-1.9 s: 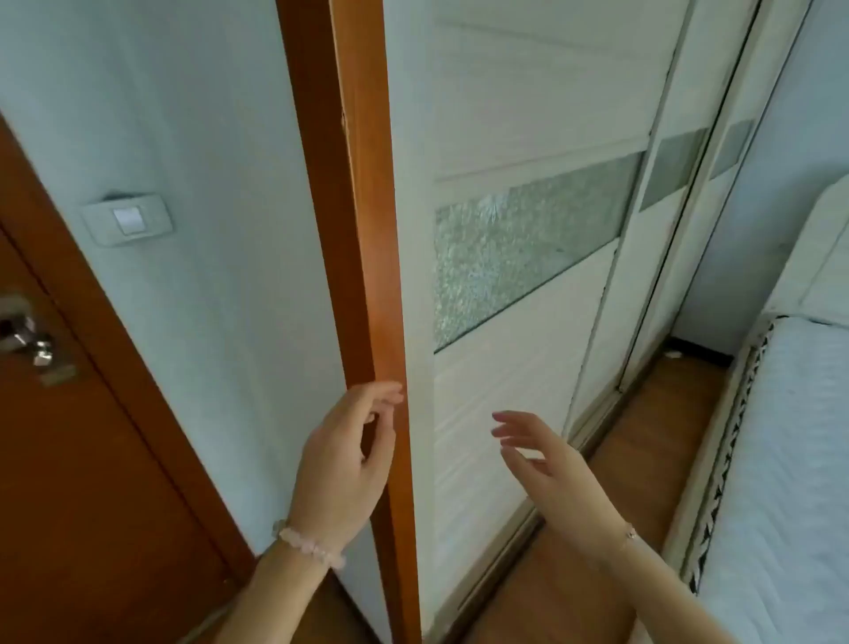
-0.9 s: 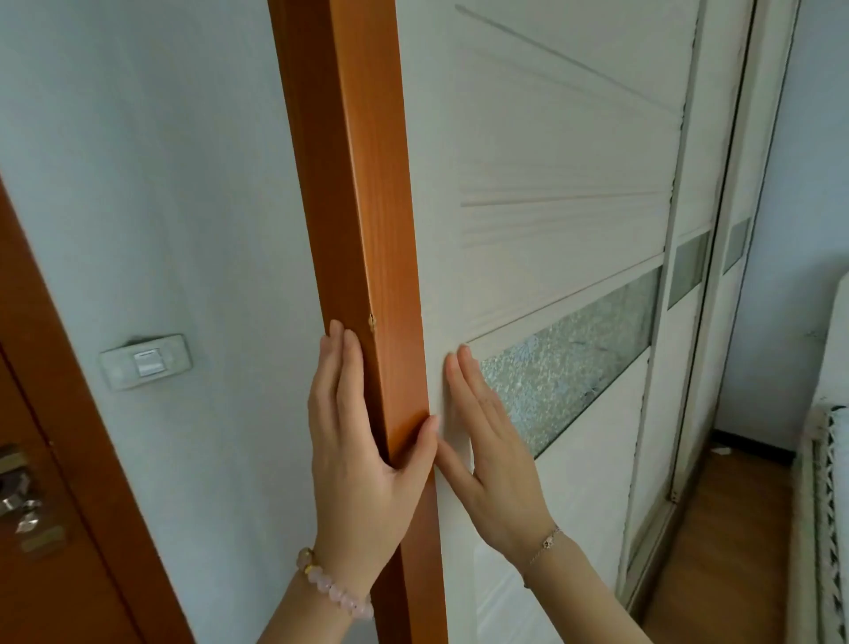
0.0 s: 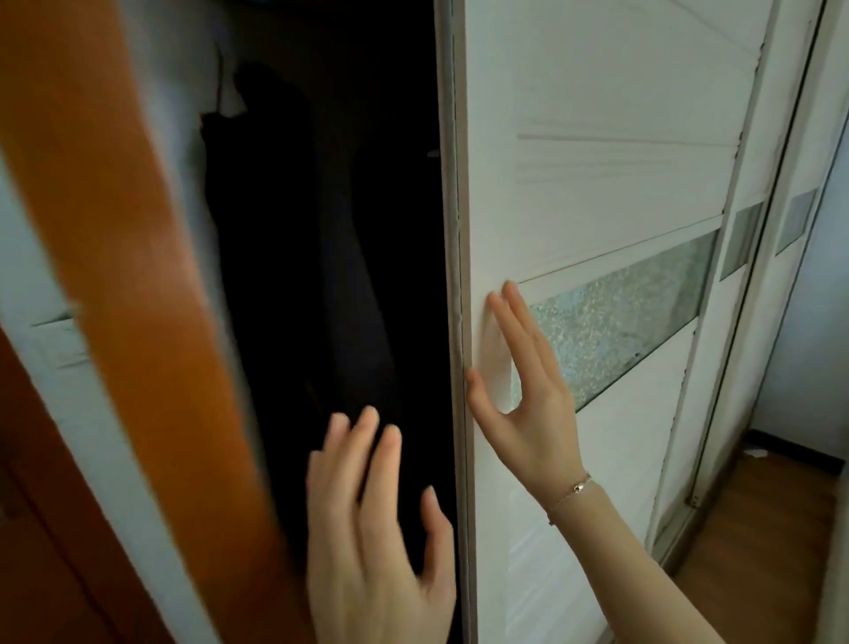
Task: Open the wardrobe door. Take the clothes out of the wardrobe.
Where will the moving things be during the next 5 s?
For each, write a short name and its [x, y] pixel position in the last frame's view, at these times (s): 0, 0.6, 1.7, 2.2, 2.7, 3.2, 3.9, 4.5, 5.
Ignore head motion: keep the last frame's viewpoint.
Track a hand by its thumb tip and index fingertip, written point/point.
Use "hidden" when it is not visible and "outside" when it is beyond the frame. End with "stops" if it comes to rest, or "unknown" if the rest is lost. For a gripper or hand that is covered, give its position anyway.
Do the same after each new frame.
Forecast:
white sliding wardrobe door: [617, 319] [688, 270] hidden hidden [720, 261] stops
navy trousers on purple hanger: hidden hidden [567, 222] [567, 222] [567, 222] [567, 222] [549, 210] [565, 198] [569, 315]
black Li-Ning T-shirt on blue hanger: hidden hidden [548, 232] [548, 232] [548, 232] [548, 232] [542, 240] [559, 233] [607, 339]
left hand: [431, 490]/[389, 417] [580, 407]/[568, 366] unknown
right hand: [468, 365]/[489, 294] [578, 307]/[599, 249] unknown

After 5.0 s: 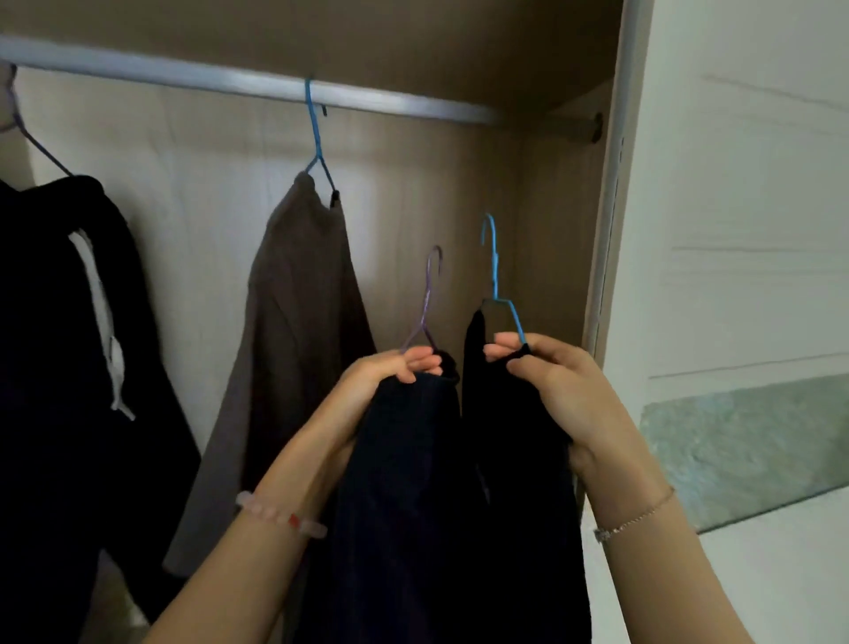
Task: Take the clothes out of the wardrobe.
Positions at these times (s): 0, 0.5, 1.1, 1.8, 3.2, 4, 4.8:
navy trousers on purple hanger: [381, 479] outside outside outside hidden hidden hidden
black Li-Ning T-shirt on blue hanger: [524, 518] outside outside hidden hidden hidden hidden
right hand: [500, 359]/[483, 339] [572, 566]/[542, 532] outside unknown

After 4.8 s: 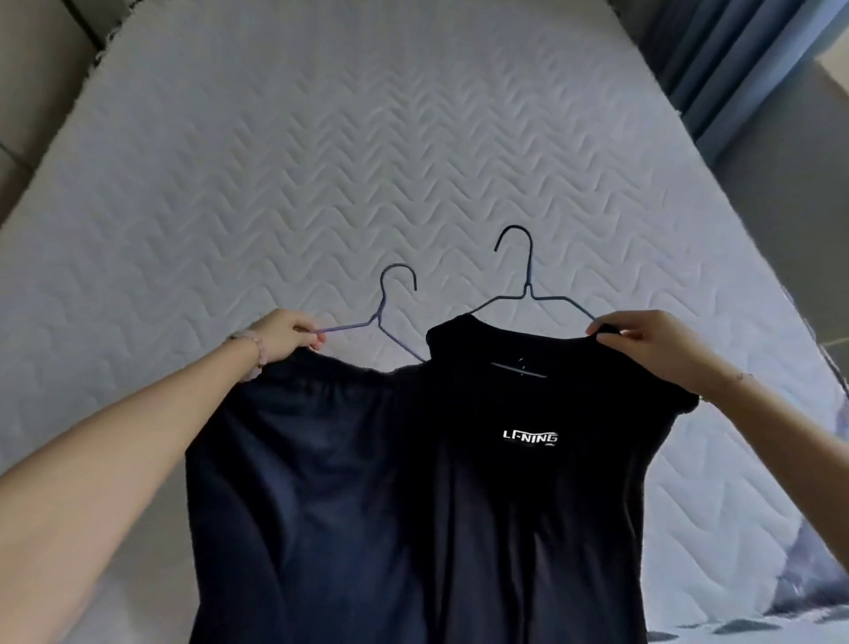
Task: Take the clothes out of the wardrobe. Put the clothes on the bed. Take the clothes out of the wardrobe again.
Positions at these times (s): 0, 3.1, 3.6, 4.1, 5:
right hand: [600, 337]/[584, 339] outside unknown

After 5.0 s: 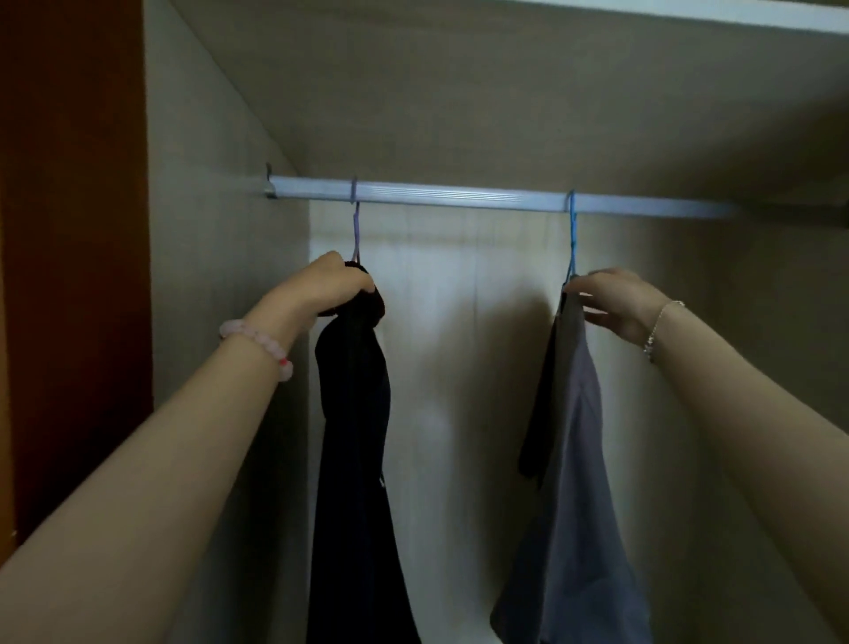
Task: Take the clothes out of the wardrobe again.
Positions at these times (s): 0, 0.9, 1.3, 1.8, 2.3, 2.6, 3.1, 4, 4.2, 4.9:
black drawstring trousers on purple hanger: [356, 465] [359, 430] [350, 425] [350, 425] [344, 418] [340, 434] [336, 449] [396, 603] outside outside
grey cat-print T-shirt on blue hanger: [570, 485] [578, 429] [575, 422] [588, 422] [609, 438] [603, 455] [608, 477] outside outside hidden
left hand: [375, 282]/[359, 280] [365, 283]/[381, 270] [363, 276]/[381, 262] [366, 264]/[385, 257] [369, 233]/[393, 230] [367, 250]/[381, 249] [353, 279]/[365, 275] [418, 479]/[441, 450] [431, 600]/[454, 543] outside
right hand: [562, 292]/[562, 286] [563, 276]/[552, 271] [585, 281]/[557, 264] [605, 267]/[579, 249] [633, 281]/[597, 261] [627, 295]/[591, 272] [639, 316]/[593, 286] [678, 521]/[626, 474] [719, 643]/[655, 563] unknown

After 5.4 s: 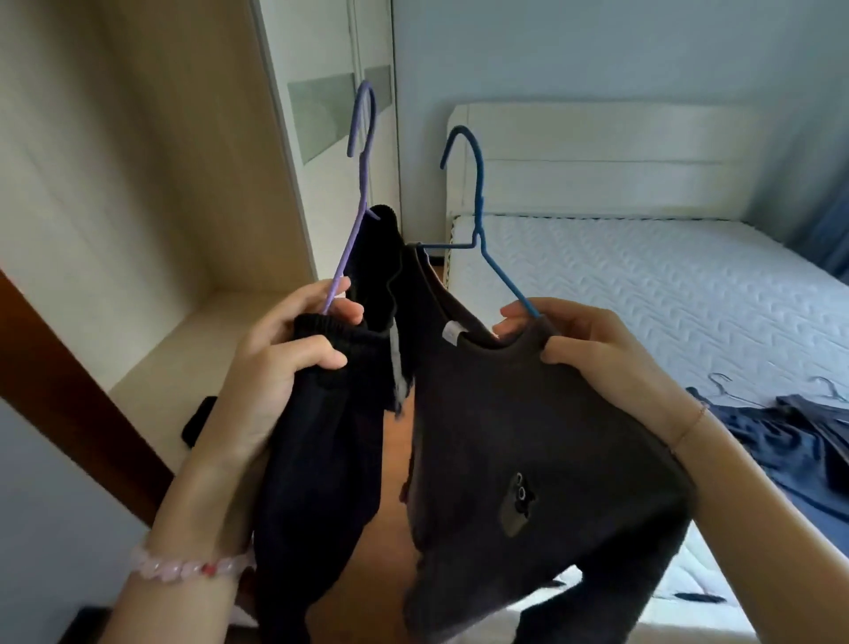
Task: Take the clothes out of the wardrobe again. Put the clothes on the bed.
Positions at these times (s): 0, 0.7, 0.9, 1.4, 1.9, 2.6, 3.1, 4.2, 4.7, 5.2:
black drawstring trousers on purple hanger: [325, 465] hidden hidden hidden outside [533, 410] [494, 419] [485, 452] stops
grey cat-print T-shirt on blue hanger: [531, 471] outside outside outside outside [714, 466] [649, 462] [682, 491] stops

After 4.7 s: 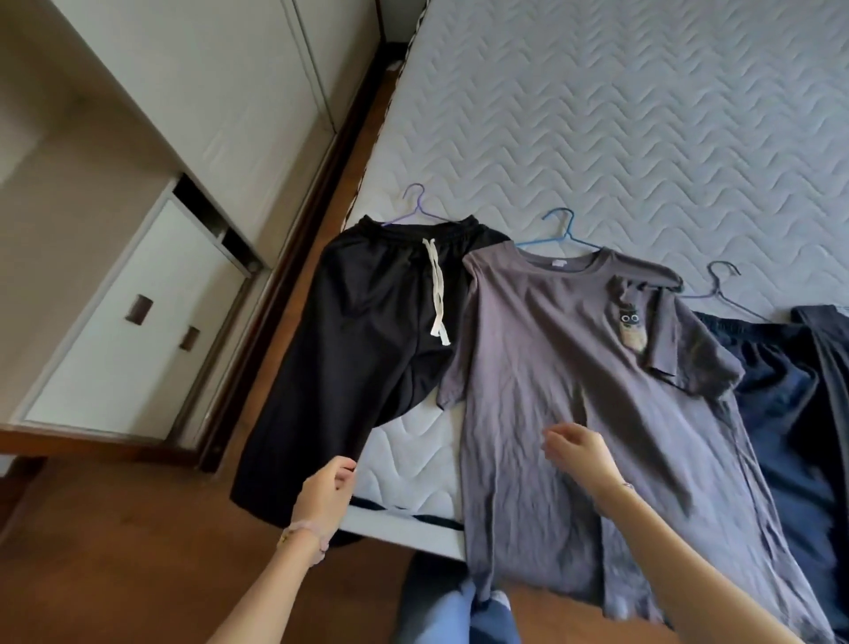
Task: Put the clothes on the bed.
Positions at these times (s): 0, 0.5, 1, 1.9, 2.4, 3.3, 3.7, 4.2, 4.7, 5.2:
black drawstring trousers on purple hanger: [365, 345] [365, 345] [356, 331] [365, 332] [370, 347] [375, 361] [380, 383] [368, 393] [370, 424] [364, 432]
left hand: [353, 473]/[364, 469] [401, 425]/[390, 399] [362, 374]/[354, 383] [324, 332]/[313, 347] [376, 428]/[377, 428] [331, 457]/[319, 448] [387, 524]/[398, 515] [359, 539]/[356, 474] outside/[367, 594] outside
right hand: [547, 441]/[539, 441] [426, 412]/[429, 404] [407, 386]/[404, 375] [387, 354]/[394, 369] [426, 395]/[435, 414] [464, 396]/[456, 402] [443, 518]/[441, 495] [422, 501]/[429, 448] [427, 574]/[415, 545] outside

